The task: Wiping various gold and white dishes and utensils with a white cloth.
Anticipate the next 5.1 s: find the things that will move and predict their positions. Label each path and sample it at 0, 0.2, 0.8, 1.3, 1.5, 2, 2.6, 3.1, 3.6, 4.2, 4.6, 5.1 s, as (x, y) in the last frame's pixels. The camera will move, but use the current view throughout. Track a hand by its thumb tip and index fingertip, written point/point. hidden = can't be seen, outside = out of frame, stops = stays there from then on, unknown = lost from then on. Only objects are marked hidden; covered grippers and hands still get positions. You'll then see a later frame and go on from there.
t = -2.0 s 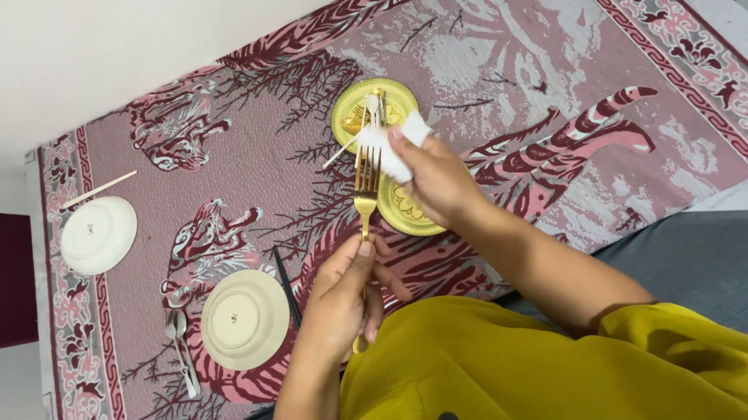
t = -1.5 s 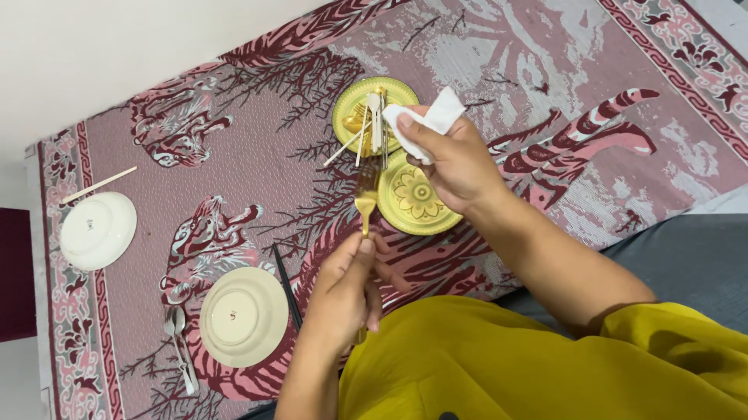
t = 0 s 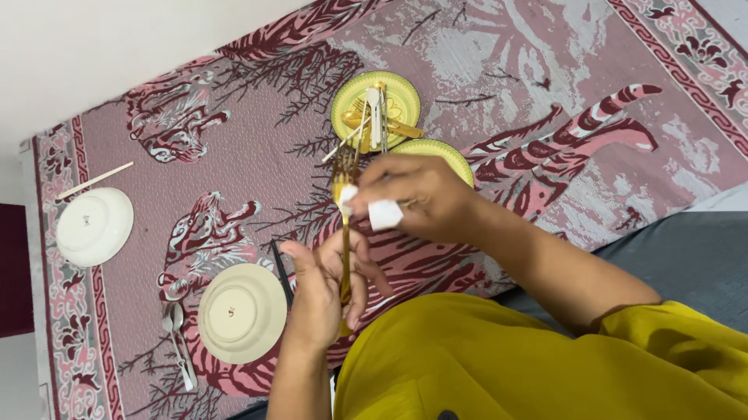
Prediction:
gold fork: (346, 243) (346, 248) (364, 230) (352, 194) (328, 187) (341, 196) (342, 207) (363, 211) (362, 215) (346, 216) (328, 208) (357, 207)
white cloth: (376, 210) (378, 236) (377, 197) (402, 128) (389, 143) (340, 237) (361, 186) (396, 120) (403, 129) (380, 134) (356, 175) (394, 163)
left hand: (283, 243)/(364, 261) (283, 241)/(372, 255) (334, 234)/(372, 266) (343, 241)/(359, 248) (335, 233)/(347, 218) (337, 245)/(352, 231) (331, 257)/(346, 244) (339, 260)/(350, 249) (337, 257)/(353, 255) (328, 260)/(345, 253) (319, 245)/(332, 238) (337, 247)/(342, 231)
right hand: (370, 214)/(354, 205) (375, 235)/(352, 228) (379, 213)/(367, 210) (401, 135)/(393, 113) (385, 166)/(384, 141) (362, 237)/(332, 229) (369, 189)/(358, 172) (400, 139)/(390, 123) (405, 146)/(389, 138) (392, 149)/(390, 160) (389, 174)/(351, 159) (395, 141)/(376, 135)

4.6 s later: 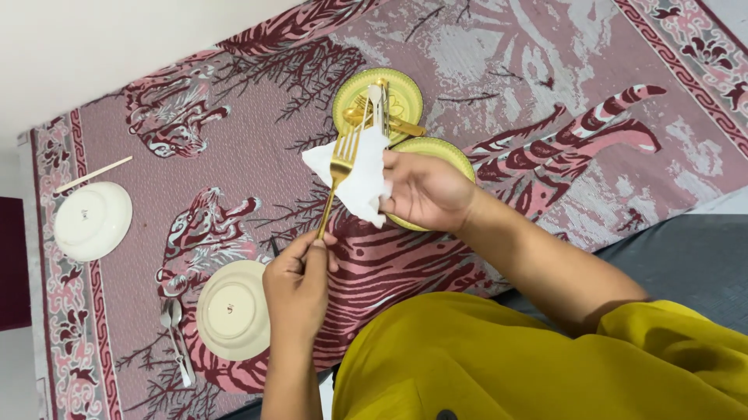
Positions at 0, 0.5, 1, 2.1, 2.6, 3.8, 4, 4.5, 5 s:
gold fork: (328, 205) (358, 205) (360, 211) (351, 190) (352, 186) (376, 164) (381, 158) (332, 133) (262, 188)
white cloth: (356, 173) (395, 161) (410, 146) (429, 178) (400, 213) (417, 191) (428, 166) (397, 214) (376, 249)
left hand: (319, 243)/(333, 236) (337, 245)/(342, 230) (330, 254)/(334, 240) (345, 232)/(360, 224) (345, 232)/(355, 218) (365, 230)/(372, 215) (371, 242)/(387, 252) (360, 231)/(374, 237) (300, 207)/(295, 195)
right hand: (390, 172)/(352, 157) (397, 138)/(377, 132) (406, 137)/(391, 128) (385, 185)/(402, 145) (377, 200)/(402, 182) (389, 175)/(380, 167) (396, 162)/(402, 153) (366, 211)/(352, 199) (364, 246)/(335, 214)

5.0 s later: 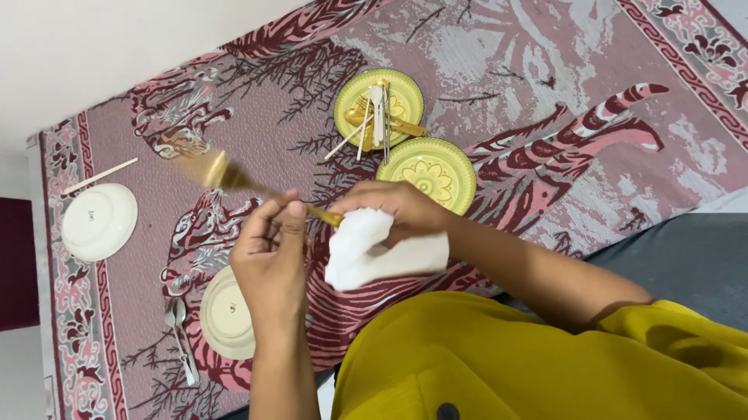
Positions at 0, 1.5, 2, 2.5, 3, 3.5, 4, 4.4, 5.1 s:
gold fork: (259, 189) (279, 198) (294, 202) (284, 199) (367, 143) (368, 152) (370, 195) (374, 193) (353, 186)
white cloth: (374, 250) (369, 245) (369, 238) (394, 245) (376, 207) (380, 202) (409, 150) (415, 135) (364, 112)
left hand: (298, 208)/(293, 196) (309, 202)/(314, 195) (328, 206)/(332, 206) (310, 201)/(314, 194) (349, 228)/(355, 215) (363, 244)/(367, 233) (348, 267)/(353, 261) (351, 260)/(354, 263) (338, 250)/(347, 253)
right hand: (361, 246)/(332, 215) (352, 222)/(344, 235) (356, 231)/(345, 230) (369, 240)/(369, 239) (364, 184)/(352, 186) (366, 185)/(360, 181) (400, 127)/(394, 105) (392, 132)/(385, 130) (389, 159)/(379, 150)

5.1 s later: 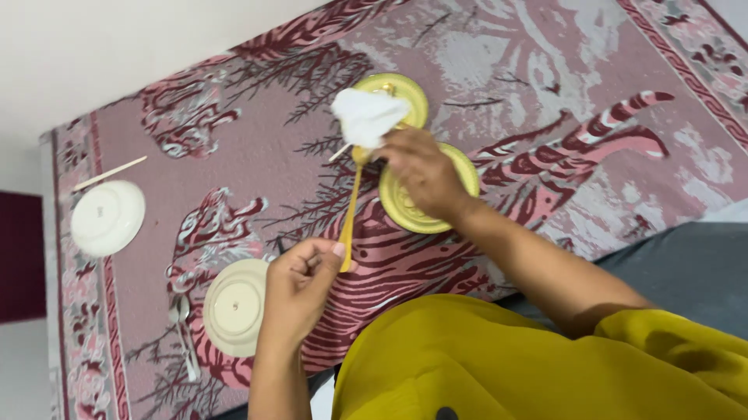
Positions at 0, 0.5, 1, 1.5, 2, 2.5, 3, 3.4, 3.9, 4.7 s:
gold fork: (355, 189) (365, 190) (355, 216) (210, 262) (104, 299) (110, 277) (117, 275) (122, 263) stops
white cloth: (367, 117) (343, 193) (328, 238) (252, 311) (259, 301) (180, 249) (146, 278) (253, 234) (414, 169) (427, 164)
left hand: (339, 250)/(347, 254) (346, 247)/(359, 255) (305, 238)/(319, 230) (145, 252)/(147, 249) (86, 296)/(91, 299) (90, 277)/(94, 268) (93, 266)/(62, 285) (117, 221)/(71, 230) (364, 156)/(363, 149) (379, 146)/(376, 149)
right hand: (391, 163)/(381, 153) (375, 173)/(367, 170) (341, 244)/(333, 245) (256, 318)/(255, 309) (259, 294)/(263, 295) (173, 255)/(173, 241) (154, 268)/(114, 266) (200, 222)/(156, 206) (430, 148)/(407, 130) (411, 126)/(414, 124)

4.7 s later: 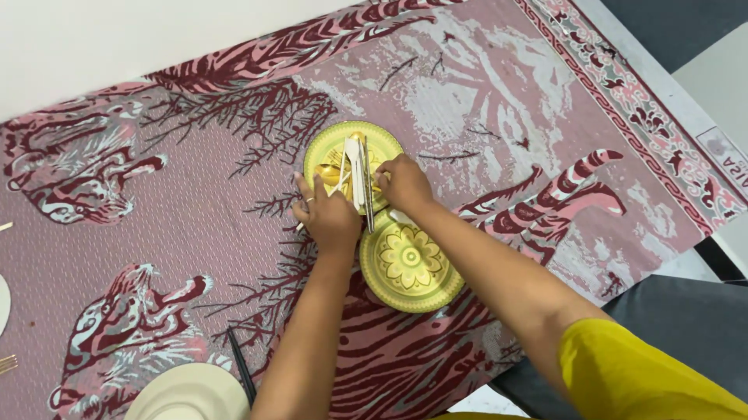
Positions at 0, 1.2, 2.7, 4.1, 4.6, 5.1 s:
white cloth: (397, 216) (374, 258) (345, 379) (335, 400) (357, 322) (368, 318)
gold spoon: hidden (383, 278) outside outside outside outside
left hand: (345, 200)/(341, 203) (374, 332)/(367, 329) outside/(388, 416) outside/(346, 413) outside/(368, 384) outside/(380, 391)
right hand: (378, 176)/(380, 173) (400, 213)/(375, 197) (351, 380)/(331, 344) (377, 415)/outside (365, 369)/(328, 371) (372, 343)/(353, 315)

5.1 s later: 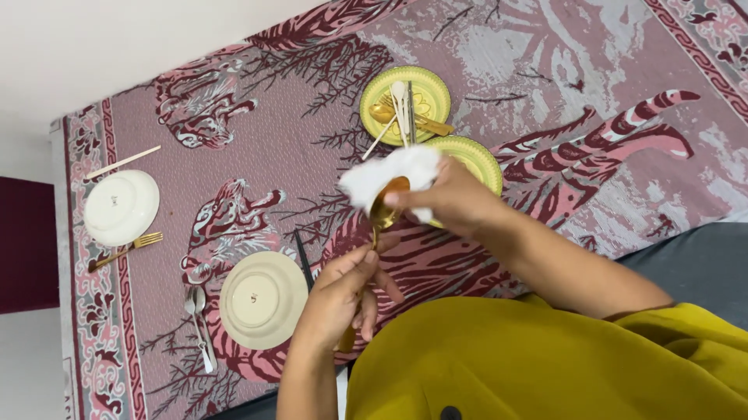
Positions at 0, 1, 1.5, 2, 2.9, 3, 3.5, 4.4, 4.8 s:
white cloth: (389, 177) (389, 142) (404, 152) (387, 209) (384, 206) (394, 188) (388, 260) (373, 212) (411, 177)
gold spoon: (368, 259) (347, 259) (356, 257) (365, 267) (366, 271) (367, 271) (373, 279) (363, 238) (368, 241)
left hand: (368, 253)/(396, 242) (341, 247)/(374, 249) (353, 247)/(378, 251) (369, 259)/(397, 252) (377, 263)/(400, 264) (374, 259)/(397, 261) (388, 285)/(406, 285) (366, 246)/(383, 252) (364, 254)/(370, 263)
right hand: (390, 194)/(378, 176) (397, 172)/(380, 145) (424, 149)/(392, 138) (383, 211)/(375, 192) (374, 222)/(418, 110) (378, 199)/(436, 105) (383, 246)/(390, 238) (389, 196)/(368, 199) (405, 166)/(394, 152)

